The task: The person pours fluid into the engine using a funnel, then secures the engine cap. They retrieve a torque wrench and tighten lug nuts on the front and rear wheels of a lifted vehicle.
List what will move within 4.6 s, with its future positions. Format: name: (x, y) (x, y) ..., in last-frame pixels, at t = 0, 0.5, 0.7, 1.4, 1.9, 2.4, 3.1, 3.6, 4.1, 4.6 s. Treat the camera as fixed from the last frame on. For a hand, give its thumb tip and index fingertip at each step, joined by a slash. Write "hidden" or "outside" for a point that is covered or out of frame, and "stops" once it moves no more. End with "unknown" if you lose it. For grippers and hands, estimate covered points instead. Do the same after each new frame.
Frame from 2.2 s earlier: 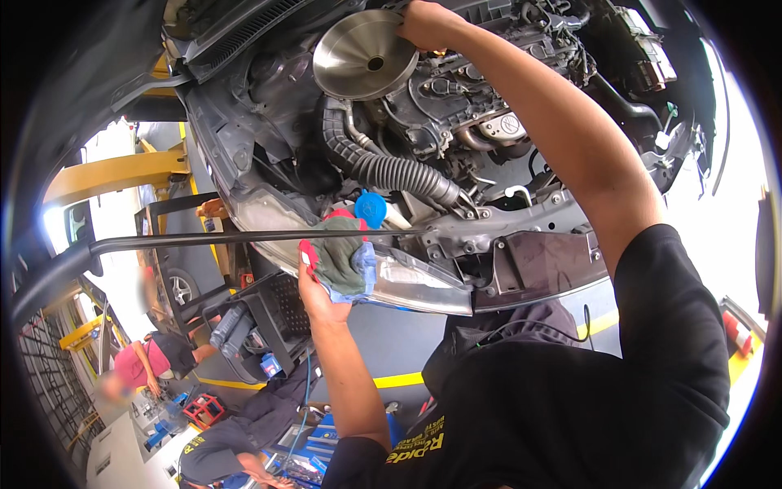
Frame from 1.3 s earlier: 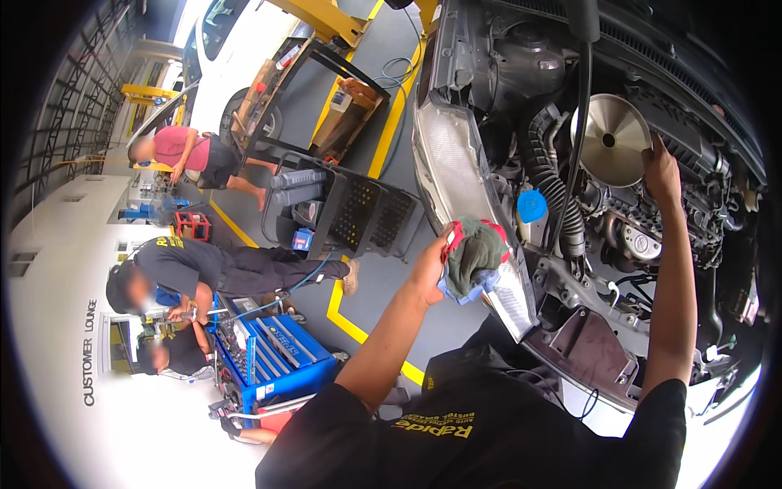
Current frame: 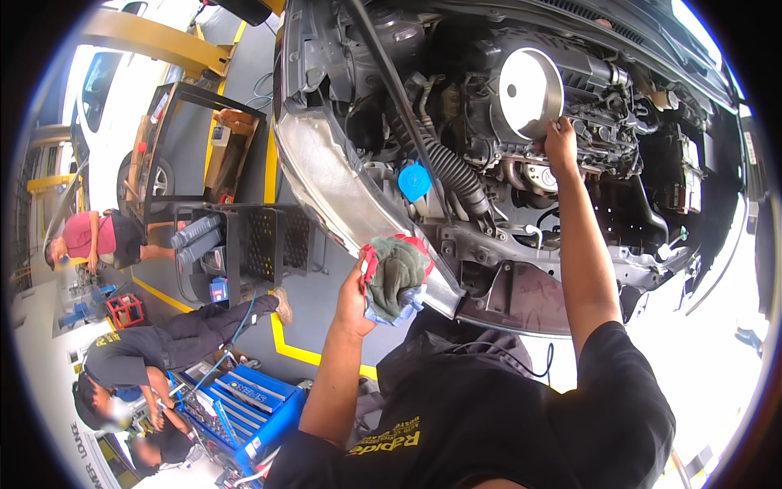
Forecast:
stainless steel funnel: (527, 94) (534, 100) (534, 97) (530, 102) (529, 99) (544, 94) (674, 255) (229, 350) (115, 232) (135, 132)
green, red and blue rag: (396, 279) (401, 280) (407, 281) (407, 292) (416, 291) (436, 283) (515, 219) (220, 327) (186, 323) (187, 238)
left hand: (362, 251)/(395, 243) (369, 259)/(396, 246) (374, 260)/(402, 246) (374, 269)/(406, 260) (381, 268)/(413, 259) (403, 255)/(432, 249) (458, 176)/(530, 166) (193, 311)/(204, 292) (176, 338)/(179, 313) (176, 258)/(191, 241)
right hand: (547, 118)/(543, 123) (546, 125)/(539, 124) (545, 119)/(540, 120) (542, 123)/(537, 124) (542, 122)/(536, 123) (543, 120)/(537, 120) (644, 242)/(637, 201) (334, 289)/(325, 264) (136, 203)/(141, 205) (141, 118)/(145, 115)

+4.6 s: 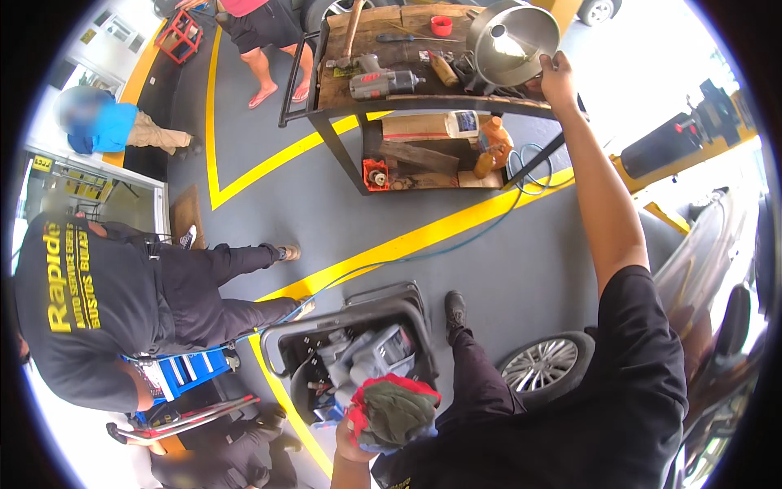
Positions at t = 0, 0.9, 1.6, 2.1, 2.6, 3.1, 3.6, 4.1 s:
stainless steel funnel: (513, 45) (477, 41) (481, 38) (481, 38) (481, 38) (481, 38) (481, 38) hidden
green, red and blue rag: (392, 413) (430, 373) (335, 449) outside outside outside outside outside
left hand: (345, 408)/(375, 386) (416, 395)/(413, 366) (297, 442)/(323, 426) outside outside outside outside outside
right hand: (540, 55)/(541, 56) (507, 54)/(508, 55) (498, 403)/(500, 388) outside outside outside outside outside

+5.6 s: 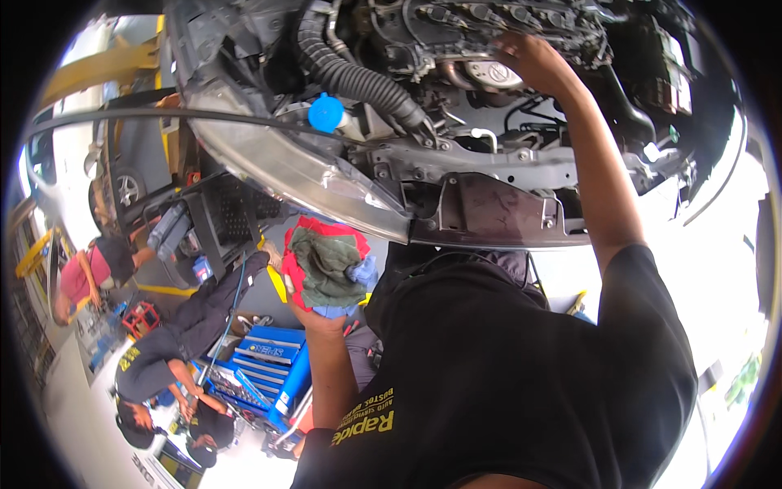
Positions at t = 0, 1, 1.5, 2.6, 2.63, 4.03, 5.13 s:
green, red and blue rag: (326, 265) (337, 295) (330, 301) (316, 316) (308, 320) (252, 351) (285, 290)
left hand: (286, 261)/(322, 235) (294, 304)/(312, 270) (291, 301)/(328, 274) (293, 332)/(315, 292) (299, 341)/(299, 301) (273, 418)/(275, 422) (268, 421)/(272, 425)
right hand: (498, 55)/(496, 41) (486, 98)/(473, 81) (495, 112)/(489, 90) (431, 192)/(414, 167) (409, 214)/(387, 190) (242, 353)/(244, 344) (268, 287)/(271, 278)

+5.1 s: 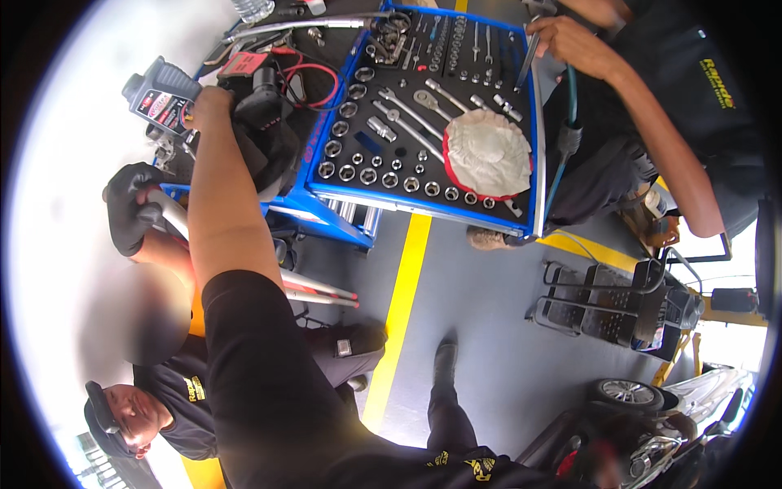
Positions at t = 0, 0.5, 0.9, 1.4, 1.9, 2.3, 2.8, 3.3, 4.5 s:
green, red and blue rag: (580, 462) (584, 431) (633, 422) outside outside outside outside outside outside
black oil filler cap: hidden hidden (635, 422) outside outside outside outside outside outside
left hand: (231, 93)/(215, 94) (264, 67)/(296, 60) (626, 439)/(642, 401) outside outside outside outside outside outside
right hand: (596, 456)/(594, 448) (600, 429)/(597, 409) (642, 424)/(658, 399) outside outside outside outside outside outside

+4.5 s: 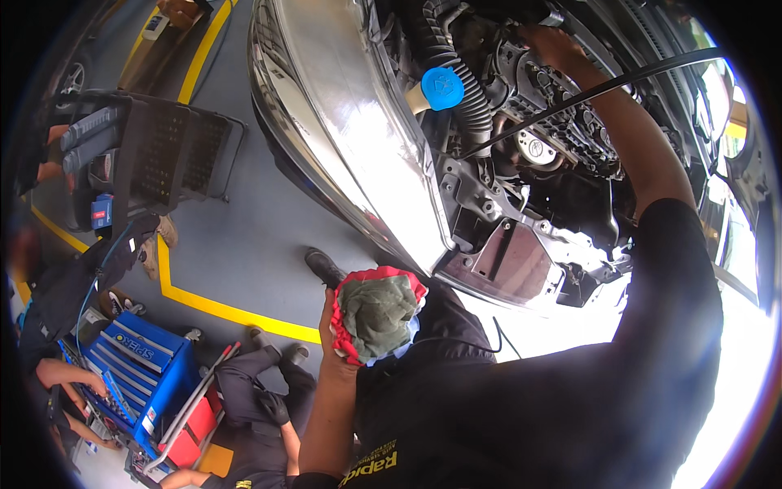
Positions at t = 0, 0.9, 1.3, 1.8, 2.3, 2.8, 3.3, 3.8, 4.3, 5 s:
green, red and blue rag: (376, 315) (385, 310) (380, 311) (372, 314) (371, 314) (417, 290) (551, 71) (526, 53) (508, 54) (508, 51)
left hand: (324, 290)/(363, 276) (333, 284)/(372, 273) (328, 287)/(363, 275) (321, 289)/(356, 276) (316, 291)/(353, 277) (391, 295)/(405, 261) (429, 266)/(437, 252) (345, 301)/(361, 284) (320, 306)/(341, 292) (346, 272)/(367, 261)
right hand: (531, 42)/(518, 25) (531, 40)/(526, 32) (522, 38)/(522, 42) (517, 40)/(530, 39) (513, 37)/(519, 35) (515, 43)/(519, 40) (546, 72)/(548, 57) (526, 46)/(523, 37) (507, 41)/(516, 34) (504, 39)/(513, 34)

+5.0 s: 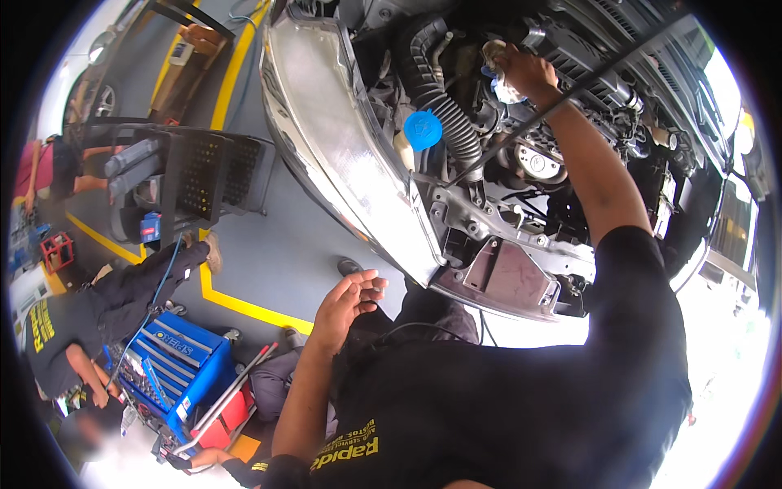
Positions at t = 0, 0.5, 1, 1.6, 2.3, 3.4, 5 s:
green, red and blue rag: (502, 71) (446, 306) (370, 351) (354, 348) (355, 346) (182, 258) (280, 52)
black corrugated air intake hose: (437, 105) (437, 105) (423, 102) (404, 88) (412, 87) hidden hidden
left hand: (353, 283)/(373, 274) (445, 303)/(446, 256) (371, 345)/(371, 299) (356, 345)/(354, 304) (360, 340)/(357, 302) (194, 263)/(193, 231) (192, 249)/(195, 245)
right hand: (497, 60)/(506, 52) (454, 298)/(449, 274) (429, 39)/(439, 44) (389, 30)/(443, 26) (407, 26)/(424, 40) (176, 293)/(164, 257) (265, 47)/(272, 51)

